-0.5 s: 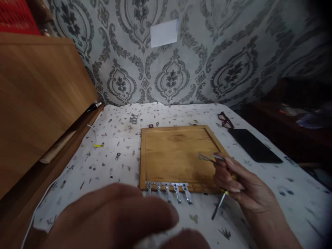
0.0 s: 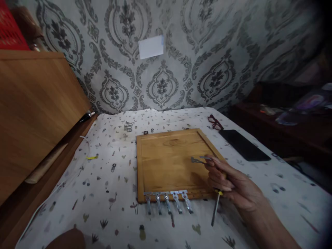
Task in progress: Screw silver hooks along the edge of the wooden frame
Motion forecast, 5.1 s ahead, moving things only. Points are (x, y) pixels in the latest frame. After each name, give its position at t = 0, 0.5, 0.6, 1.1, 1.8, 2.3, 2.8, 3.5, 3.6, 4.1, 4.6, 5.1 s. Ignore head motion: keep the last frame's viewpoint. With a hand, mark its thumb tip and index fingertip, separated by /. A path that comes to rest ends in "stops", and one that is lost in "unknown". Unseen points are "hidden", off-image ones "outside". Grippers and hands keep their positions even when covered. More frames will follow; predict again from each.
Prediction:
yellow and black handled screwdriver: (218, 199) (226, 210) (237, 230) outside outside outside outside outside stops
silver metal hook: (198, 160) (202, 164) (207, 177) (226, 212) (221, 215) (213, 214) (208, 207) (198, 199) (197, 199) stops
right hand: (209, 159)/(210, 165) (215, 170)/(216, 175) (220, 183)/(221, 189) (239, 222)/(232, 225) (229, 222)/(225, 235) (219, 220)/(219, 229) (212, 215)/(208, 219) (200, 206)/(200, 213) stops

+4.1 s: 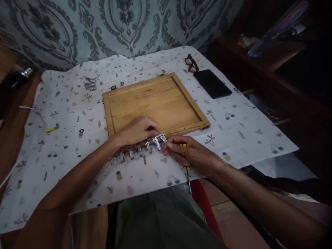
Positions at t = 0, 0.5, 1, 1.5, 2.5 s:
yellow and black handled screwdriver: (187, 171) (188, 170) (188, 169) (192, 168) (190, 164)

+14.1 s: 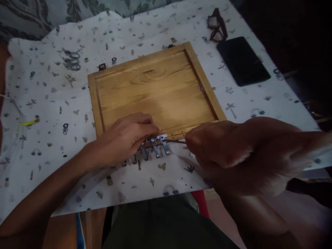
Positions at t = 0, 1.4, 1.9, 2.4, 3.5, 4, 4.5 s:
yellow and black handled screwdriver: (183, 142) hidden (189, 144) (192, 145) hidden hidden (189, 141)
left hand: (152, 131)/(159, 137) (151, 140)/(156, 139) (152, 141)/(157, 139) (153, 144)/(158, 138) (156, 145)/(159, 138) stops

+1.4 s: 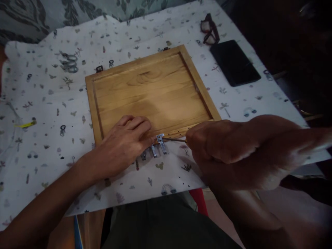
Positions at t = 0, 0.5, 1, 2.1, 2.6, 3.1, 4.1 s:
left hand: (148, 140)/(153, 139) (149, 141)/(154, 138) (150, 143)/(155, 138) stops

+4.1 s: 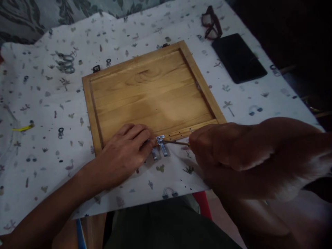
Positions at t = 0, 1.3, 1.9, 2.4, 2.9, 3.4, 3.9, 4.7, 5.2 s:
yellow and black handled screwdriver: hidden (187, 182) (159, 199) hidden (157, 183) (161, 188) (164, 194) hidden (181, 174)
left hand: (152, 146)/(154, 141) (122, 146)/(135, 145) (82, 176)/(103, 172) (40, 92)/(32, 86) (69, 88)/(63, 81) (68, 87)/(62, 81) (57, 90)/(62, 92) (98, 106)/(99, 106) (155, 138)/(155, 142)

